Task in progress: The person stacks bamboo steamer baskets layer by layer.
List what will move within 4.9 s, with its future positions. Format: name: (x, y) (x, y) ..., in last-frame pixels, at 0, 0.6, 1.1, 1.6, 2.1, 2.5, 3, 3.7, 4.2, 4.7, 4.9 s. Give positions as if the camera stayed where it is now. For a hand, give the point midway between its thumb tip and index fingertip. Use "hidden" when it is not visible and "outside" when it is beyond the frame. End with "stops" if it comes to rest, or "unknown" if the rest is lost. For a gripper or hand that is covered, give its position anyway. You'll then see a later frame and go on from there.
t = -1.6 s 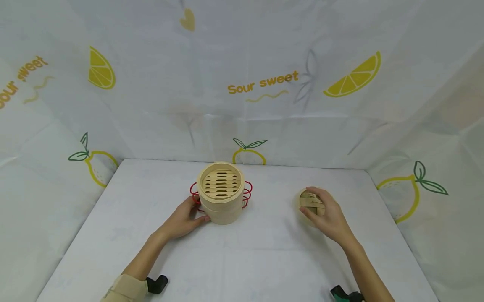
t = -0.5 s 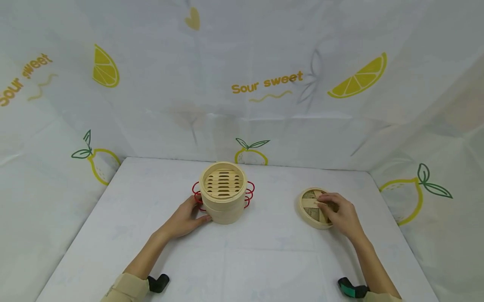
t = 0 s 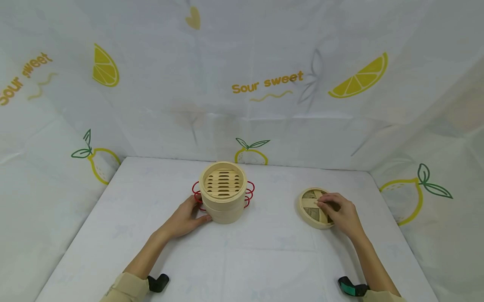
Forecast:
bamboo steamer lid: (318, 206) (318, 206) (318, 206) (317, 207) (315, 206) (307, 204) (298, 200) (286, 191) (279, 186) (266, 181) (261, 181)
right hand: (325, 205) (326, 205) (326, 205) (327, 205) (327, 203) (318, 201) (309, 195) (298, 186) (291, 181) (280, 176) (275, 176)

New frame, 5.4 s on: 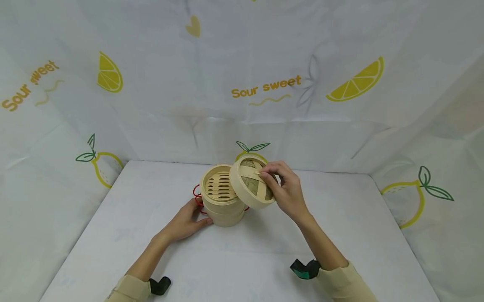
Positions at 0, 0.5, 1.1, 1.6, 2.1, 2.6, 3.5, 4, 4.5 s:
bamboo steamer lid: (253, 181) (245, 179) (239, 179) (234, 177) (230, 176) (226, 176) (222, 178) stops
right hand: (266, 176) (258, 174) (252, 173) (247, 171) (242, 172) (236, 172) (230, 174) stops

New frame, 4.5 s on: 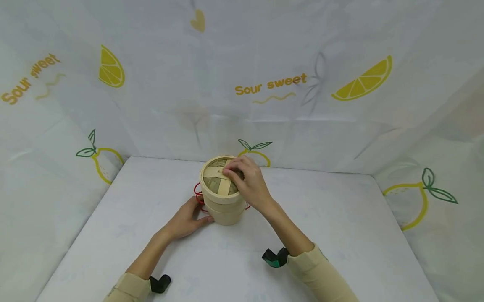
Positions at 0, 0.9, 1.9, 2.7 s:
right hand: (230, 173) (229, 172) (234, 166) (265, 174)

